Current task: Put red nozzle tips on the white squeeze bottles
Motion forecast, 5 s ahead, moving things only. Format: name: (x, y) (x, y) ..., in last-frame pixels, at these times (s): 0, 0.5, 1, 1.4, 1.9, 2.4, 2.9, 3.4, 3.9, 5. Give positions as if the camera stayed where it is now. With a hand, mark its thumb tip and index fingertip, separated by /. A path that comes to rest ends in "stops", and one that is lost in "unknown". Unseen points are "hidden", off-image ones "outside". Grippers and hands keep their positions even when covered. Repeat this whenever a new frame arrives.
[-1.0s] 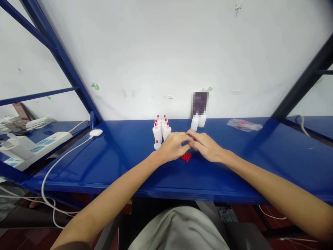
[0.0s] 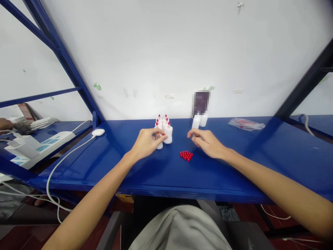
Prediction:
white nozzle cap: (163, 138) (158, 142) (158, 142) (158, 143) (158, 143) (158, 143) (158, 143) (158, 143) (158, 143) hidden
white nozzle cap: hidden hidden (198, 145) (199, 146) (199, 147) (194, 145) (190, 144) (185, 143) (159, 139) (157, 139)
red nozzle tip: hidden hidden hidden hidden (188, 141) (185, 141) (182, 140) (179, 140) (158, 134) (157, 134)
left hand: (168, 136)/(165, 137) (160, 137)/(157, 137) (185, 140)/(177, 149) (185, 146)/(176, 154) (189, 144)/(192, 138) (190, 147)/(190, 147) (190, 148)/(191, 148) (181, 142)/(178, 144) (160, 137)/(156, 137) (180, 153)/(177, 155)
right hand: (192, 138)/(189, 139) (190, 137)/(188, 143) (195, 151)/(187, 151) (194, 154)/(193, 155) (189, 142)/(189, 145) (190, 145)/(190, 145) (191, 147)/(189, 142) (189, 137)/(187, 137) (199, 122)/(206, 126) (194, 115)/(196, 112)

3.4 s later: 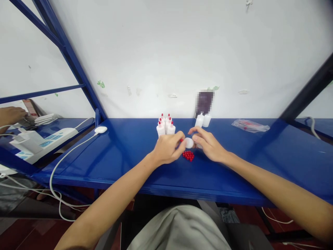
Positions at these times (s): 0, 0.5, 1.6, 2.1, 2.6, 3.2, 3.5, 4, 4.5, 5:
white nozzle cap: (188, 142) (162, 138) (160, 138) (160, 138) (160, 138) (160, 138) (160, 138) (160, 138) hidden hidden
stack of white nozzle caps: (199, 122) (199, 122) (198, 124) (200, 132) (199, 140) (197, 138) (197, 138) (200, 137) (204, 135) (200, 140)
red nozzle tip: (182, 140) (160, 133) (160, 133) (160, 133) (160, 133) (160, 133) (160, 133) (160, 133) hidden hidden
red nozzle tip: hidden hidden hidden hidden (191, 129) (193, 132) (191, 135) (173, 131) (158, 127) (158, 130)
left hand: (184, 142)/(181, 144) (162, 136)/(158, 136) (182, 153)/(179, 155) (182, 154)/(185, 152) (191, 133)/(190, 132) (193, 135)/(193, 133) (192, 139)/(193, 137) (198, 144)/(201, 142) (159, 130)/(156, 130) (161, 133)/(158, 134)
right hand: (192, 137)/(190, 137) (203, 122)/(210, 127) (197, 116)/(199, 112) (197, 122)/(198, 119) (193, 132)/(192, 137) (187, 138)/(192, 143) (189, 140)/(191, 144) (192, 138)/(196, 148) (190, 136)/(198, 140) (196, 130)/(192, 140)

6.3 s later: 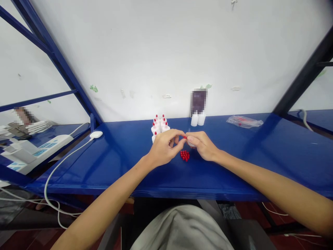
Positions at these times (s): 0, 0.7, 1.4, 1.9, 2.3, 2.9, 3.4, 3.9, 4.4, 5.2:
stack of white nozzle caps: (191, 141) (192, 140) (192, 139) (191, 140) (190, 140) hidden hidden (193, 143) (195, 146) (198, 147)
red nozzle tip: (185, 138) (167, 133) (154, 130) stops
left hand: (184, 141)/(185, 138) (185, 146)/(188, 143) (156, 132)/(154, 133) (161, 134)/(160, 131) (179, 153)/(182, 151) (182, 149)/(186, 145) (185, 152)/(189, 147) (177, 147)/(177, 144) (178, 149)/(173, 148) (183, 152)/(187, 147)
right hand: (186, 136)/(193, 146) (184, 141)/(188, 151) (188, 132)/(187, 139) (187, 132)/(188, 141) (186, 133)/(184, 137) (182, 145)/(184, 152) (182, 146)/(184, 155) (184, 145)/(186, 149) (188, 152)/(184, 153) (184, 150)/(187, 150)

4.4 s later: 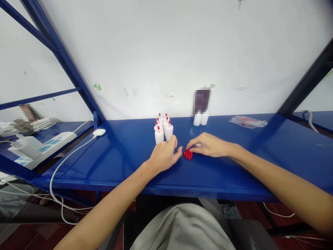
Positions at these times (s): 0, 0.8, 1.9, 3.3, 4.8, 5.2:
left hand: (180, 148)/(175, 147) (186, 151)/(190, 145) (188, 151)/(190, 149) (178, 151)/(179, 151) (186, 152)/(188, 150) (186, 151)/(189, 148)
right hand: (191, 151)/(186, 151) (188, 149)/(190, 149) (186, 149)/(185, 152) (189, 149)/(184, 150) (188, 150)/(181, 146) (186, 149)/(179, 145)

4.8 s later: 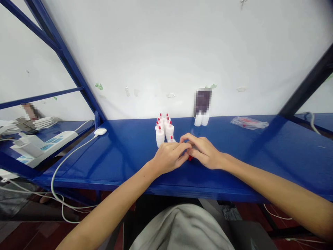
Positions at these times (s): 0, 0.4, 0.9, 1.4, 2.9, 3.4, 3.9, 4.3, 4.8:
stack of white nozzle caps: (205, 119) (205, 119) (205, 119) (205, 119) (195, 140) (194, 144) (196, 145) (196, 146) (200, 142)
red nozzle tip: hidden hidden hidden hidden (186, 140) (187, 142) (181, 137) (176, 133) (170, 129)
left hand: (187, 152)/(189, 150) (187, 152)/(190, 148) (171, 135)/(170, 133) (172, 137)/(171, 134) (184, 143)/(187, 139) (186, 146)/(188, 141) (189, 151)/(190, 149) (189, 152)/(192, 148) (172, 132)/(170, 131)
right hand: (188, 151)/(181, 146) (186, 150)/(180, 145) (196, 131)/(197, 133) (217, 101)/(216, 97) (190, 139)/(190, 143) (186, 146)/(188, 150) (185, 146)/(188, 155) (185, 148)/(188, 154) (192, 133)/(186, 138)

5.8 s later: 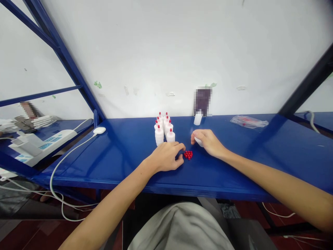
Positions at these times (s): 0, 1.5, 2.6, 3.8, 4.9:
stack of white nozzle caps: (198, 140) (192, 143) (196, 139) (196, 145) hidden
red nozzle tip: hidden (185, 143) (171, 126) stops
left hand: (180, 156)/(184, 152) (184, 146)/(186, 143) (183, 153)/(187, 151) (186, 149)/(190, 145) (187, 150)/(190, 151)
right hand: (192, 131)/(193, 141) (187, 143)/(189, 149) (192, 131)/(190, 139) (186, 145)/(195, 150) (185, 145)/(190, 151)

